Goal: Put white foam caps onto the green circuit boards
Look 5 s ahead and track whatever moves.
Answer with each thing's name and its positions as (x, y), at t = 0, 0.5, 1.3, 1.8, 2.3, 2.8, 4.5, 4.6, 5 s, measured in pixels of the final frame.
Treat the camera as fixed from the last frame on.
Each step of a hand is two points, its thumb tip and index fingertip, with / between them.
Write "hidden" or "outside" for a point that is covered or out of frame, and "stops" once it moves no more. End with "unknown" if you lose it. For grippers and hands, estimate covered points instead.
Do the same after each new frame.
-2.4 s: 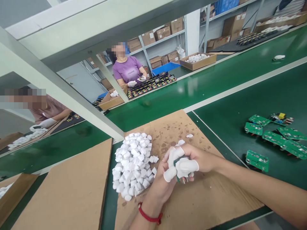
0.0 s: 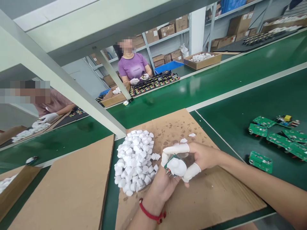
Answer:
green circuit board with white foam cap: (176, 167) (179, 157) (181, 162) (169, 159) (166, 169) (187, 108) (268, 74) stops
left hand: (175, 153)/(183, 160) (170, 155)/(180, 150) (178, 167)/(182, 153) (172, 163)/(173, 148) (172, 170)/(179, 149) (182, 155)/(185, 150) (180, 156)/(181, 149) stops
right hand: (189, 186)/(161, 152) (186, 167)/(171, 151) (192, 166)/(166, 151) (184, 148)/(166, 145) (187, 168)/(168, 144) (187, 102)/(185, 105) unknown

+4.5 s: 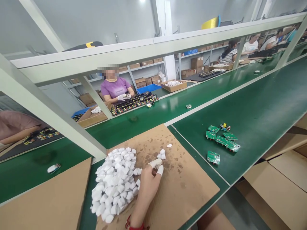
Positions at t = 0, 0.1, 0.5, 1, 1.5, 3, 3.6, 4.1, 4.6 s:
green circuit board: (213, 158) (213, 158) (213, 158) (189, 154) (164, 150) (163, 171) (155, 162) (142, 162) (145, 164)
white foam cap: hidden hidden hidden (157, 177) (157, 177) (157, 177) hidden hidden (163, 148)
left hand: (160, 166)/(161, 161) (161, 166)/(162, 161) (160, 167)/(161, 162) (155, 164)/(158, 159) (162, 168)/(153, 152) (151, 163)/(150, 156) (149, 158)/(155, 151) (137, 155)/(147, 155) (138, 155)/(147, 156)

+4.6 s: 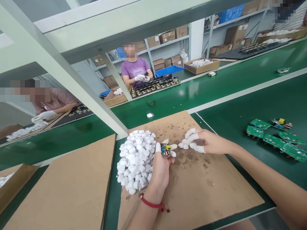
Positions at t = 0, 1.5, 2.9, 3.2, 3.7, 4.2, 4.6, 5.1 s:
green circuit board: (166, 149) (174, 156) (182, 152) (184, 154) (188, 161) (187, 161) (189, 162) (192, 165)
white foam cap: (188, 137) (191, 133) (188, 134) (190, 138) (192, 156) (194, 163) (197, 164) (199, 166)
left hand: (160, 140)/(168, 141) (167, 144)/(182, 145) (179, 149)/(182, 147) (181, 153)/(186, 146) (190, 162)/(191, 150) (188, 165)/(192, 153) (198, 180)/(192, 155) (199, 182)/(195, 157)
right hand: (193, 148)/(185, 148) (191, 129)/(187, 129) (188, 138)/(182, 131) (188, 140)/(182, 133) (193, 159)/(185, 150) (198, 169)/(177, 152) (199, 165)/(175, 151) (199, 175)/(181, 166)

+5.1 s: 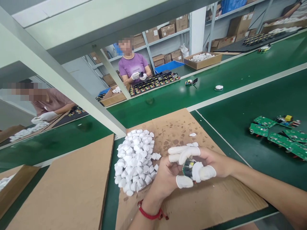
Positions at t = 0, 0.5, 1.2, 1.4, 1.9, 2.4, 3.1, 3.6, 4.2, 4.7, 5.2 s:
green circuit board: (190, 169) (192, 171) (192, 169) (196, 175) (200, 185) (196, 178) (190, 170) (193, 171) (190, 167) (192, 169) (190, 173)
white foam cap: (197, 171) (199, 174) (199, 173) (203, 184) (208, 197) (205, 187) (188, 163) (191, 164) (191, 160) (194, 164) (190, 168)
left hand: (197, 189)/(194, 160) (203, 186)/(202, 169) (201, 182)/(199, 163) (204, 201)/(202, 170) (201, 215)/(200, 161) (205, 202)/(198, 158) (186, 167)/(195, 157) (191, 169)/(197, 157) (189, 164)/(195, 162) (197, 171)/(198, 160) (193, 167)/(197, 158)
right hand: (197, 181)/(179, 170) (193, 182)/(185, 179) (198, 171)/(180, 171) (205, 191)/(188, 183) (218, 199)/(197, 196) (202, 175)/(194, 186) (193, 166)/(178, 164) (191, 164)/(177, 162) (185, 170)/(176, 165) (191, 180)/(188, 173) (199, 171)/(177, 163)

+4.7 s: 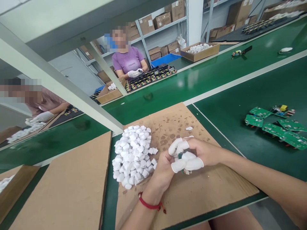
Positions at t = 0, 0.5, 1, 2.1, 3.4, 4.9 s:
green circuit board: (186, 162) (183, 166) (183, 171) (186, 169) (186, 165) (189, 171)
white foam cap: (189, 157) (183, 161) (182, 166) (188, 168) (185, 158) (192, 176)
left hand: (190, 164)/(193, 153) (186, 161)/(191, 151) (182, 161)/(191, 148) (184, 165)/(195, 152) (179, 156)/(192, 153) (186, 166)/(191, 151)
right hand: (185, 172)/(182, 166) (191, 164)/(170, 157) (190, 159)/(171, 162) (193, 168)/(175, 166) (184, 160)/(171, 161) (204, 171)/(177, 180)

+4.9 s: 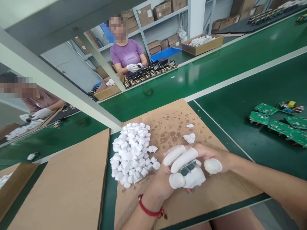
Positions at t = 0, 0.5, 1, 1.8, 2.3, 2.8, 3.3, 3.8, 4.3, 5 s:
green circuit board: (191, 172) (192, 167) hidden hidden hidden (176, 181) (168, 175) (171, 109) (188, 84) (188, 84)
white foam cap: hidden hidden hidden (189, 177) (188, 172) (179, 173) (173, 166) (186, 111) (192, 82) (192, 82)
green circuit board: (259, 118) (259, 118) (259, 118) (259, 118) (259, 118) (259, 118) (259, 118) (259, 118) (259, 118) (238, 120)
left hand: (188, 168)/(193, 150) (192, 160)/(195, 157) (186, 156)/(194, 159) (189, 159)/(193, 153) (183, 155)/(195, 158) (187, 154)/(197, 158) (172, 144)/(184, 161) (160, 139)/(187, 142) (162, 141)/(187, 142) (175, 143)/(186, 144)
right hand: (208, 176)/(177, 183) (190, 174)/(166, 157) (183, 163)/(166, 156) (184, 146)/(165, 154) (184, 151)/(167, 155) (181, 158)/(167, 157) (188, 169)/(166, 142) (180, 100)/(184, 105) (203, 84)/(203, 84) (238, 123)/(239, 119)

